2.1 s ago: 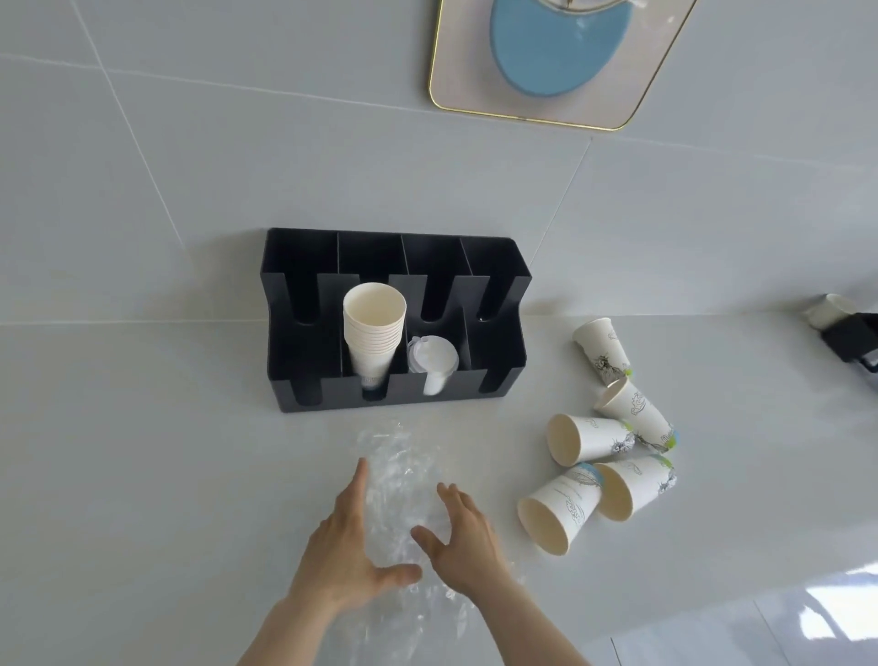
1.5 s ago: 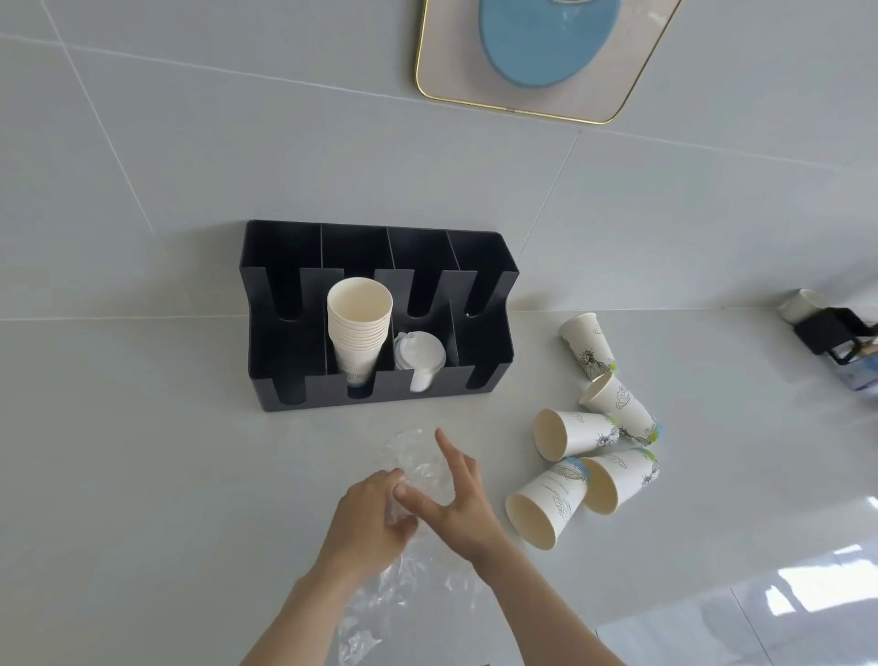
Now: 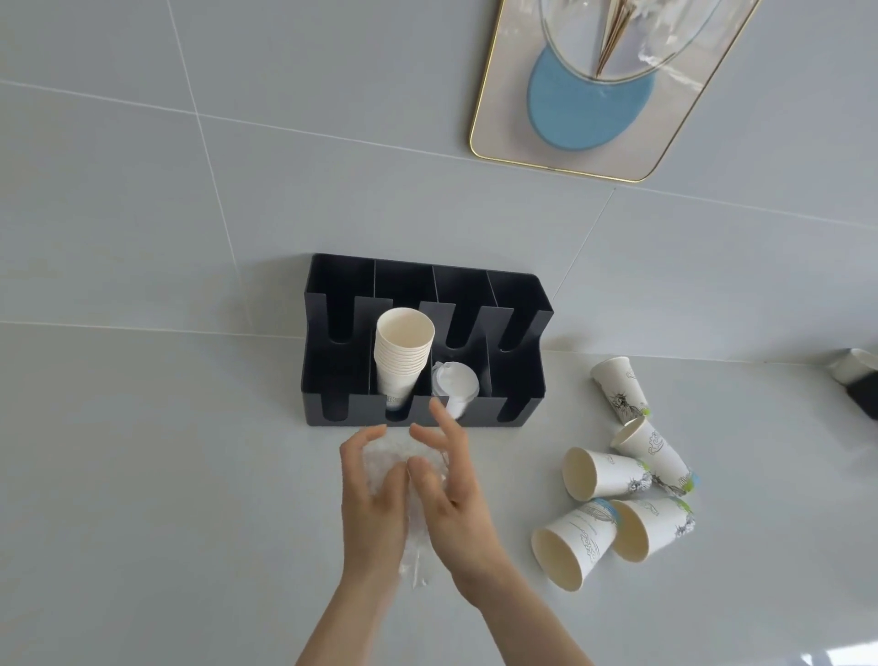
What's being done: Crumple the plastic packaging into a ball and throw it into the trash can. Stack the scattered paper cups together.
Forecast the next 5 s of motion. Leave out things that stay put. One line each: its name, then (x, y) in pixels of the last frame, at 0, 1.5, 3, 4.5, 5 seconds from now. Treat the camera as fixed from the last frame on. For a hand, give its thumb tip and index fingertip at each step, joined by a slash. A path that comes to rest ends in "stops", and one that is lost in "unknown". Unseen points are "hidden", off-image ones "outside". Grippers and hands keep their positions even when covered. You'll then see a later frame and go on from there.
clear plastic packaging: (401, 481) outside outside hidden hidden
left hand: (402, 473)/(389, 429) outside outside (280, 622)/(254, 551) (576, 542)/(537, 472)
right hand: (416, 461)/(416, 415) outside outside (383, 589)/(387, 515) (620, 530)/(625, 472)

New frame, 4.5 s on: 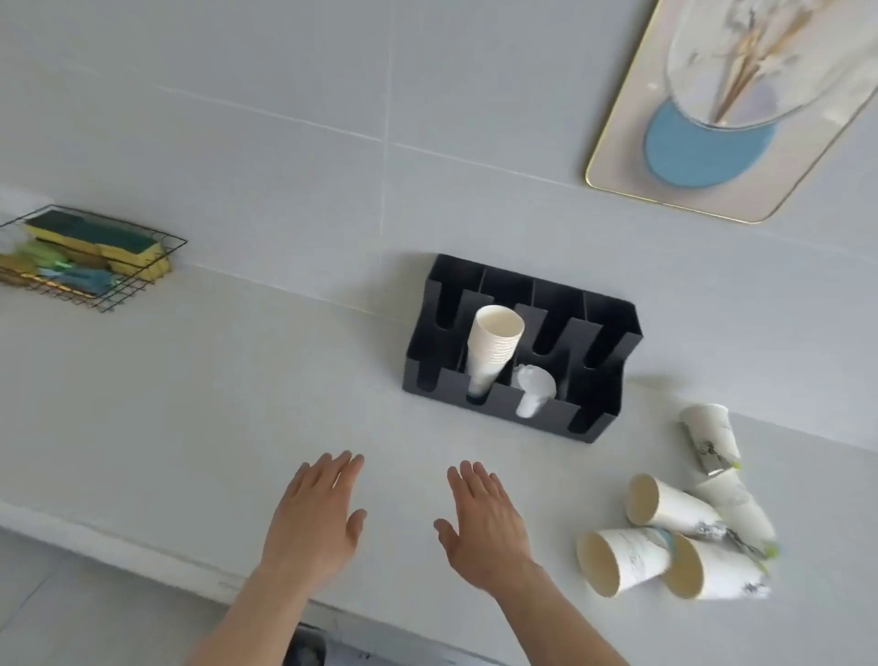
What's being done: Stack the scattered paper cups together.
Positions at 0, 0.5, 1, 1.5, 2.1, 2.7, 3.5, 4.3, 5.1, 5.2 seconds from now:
printed white paper cup: (624, 559) (624, 559) (619, 523) (617, 524) (614, 534) (623, 541) (624, 538) (629, 539) stops
printed white paper cup: (713, 571) (713, 571) (684, 542) (655, 558) (618, 516) (584, 531) (587, 532) hidden hidden hidden
printed white paper cup: (672, 508) (672, 508) (672, 508) (672, 508) (672, 508) (671, 507) (694, 464) (621, 523) stops
printed white paper cup: (737, 509) (737, 509) (737, 509) (737, 509) (737, 509) (737, 509) (737, 509) (737, 509) (723, 511) (730, 485)
left hand: (363, 497)/(357, 443) (620, 535)/(594, 466) (626, 553)/(600, 497) (649, 550)/(627, 474) (672, 567)/(624, 478) (657, 564)/(633, 482) (656, 562)/(634, 481) (670, 564)/(639, 479) (666, 566)/(646, 481) (665, 565)/(645, 482)
right hand: (440, 509)/(455, 457) (674, 552)/(692, 501) (690, 569)/(682, 493) (690, 601)/(708, 533) (685, 526)/(704, 464) (690, 511)/(684, 473) (744, 462)/(760, 425) (666, 531)/(657, 480) (705, 511)/(726, 481) (712, 493)/(744, 454)

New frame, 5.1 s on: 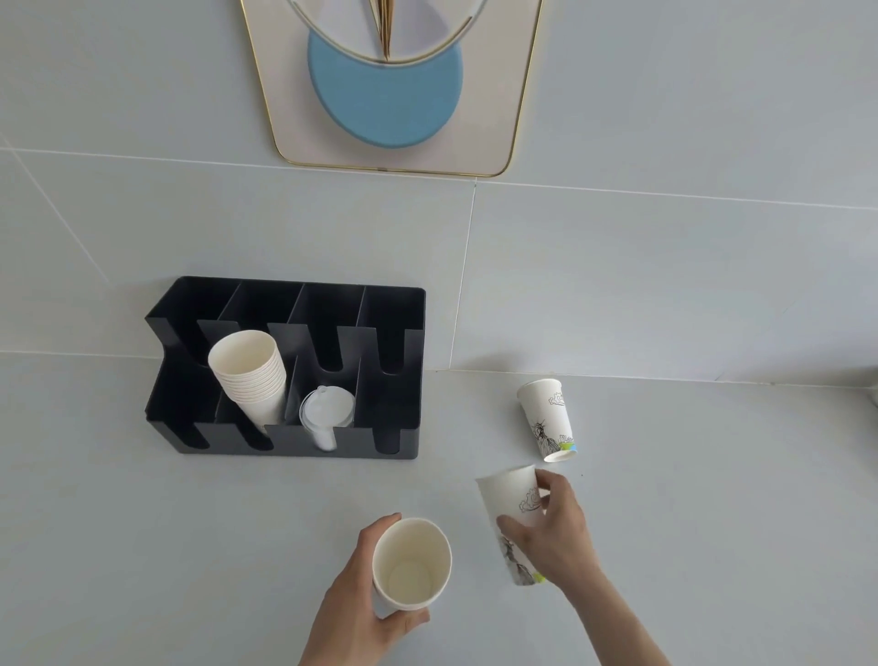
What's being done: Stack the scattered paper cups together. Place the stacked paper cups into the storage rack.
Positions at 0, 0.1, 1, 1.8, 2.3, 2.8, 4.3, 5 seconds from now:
printed white paper cup: (514, 522) (496, 501) (395, 564) (413, 511) (406, 519) hidden hidden hidden
printed white paper cup: (547, 417) (547, 417) (547, 417) (543, 412) (472, 442) (424, 541) (230, 336) (144, 285)
left hand: (431, 625)/(400, 523) (430, 623)/(402, 524) (437, 615)/(397, 517) (433, 618)/(400, 517) (435, 610)/(400, 511) (446, 604)/(410, 518) (251, 340)/(269, 363) (187, 300)/(198, 319)
right hand: (502, 523)/(528, 478) (487, 511)/(522, 452) (409, 587)/(429, 507) (537, 447)/(563, 440) (453, 529)/(471, 473) (442, 594)/(441, 517) (336, 350)/(316, 367) (254, 309)/(242, 315)

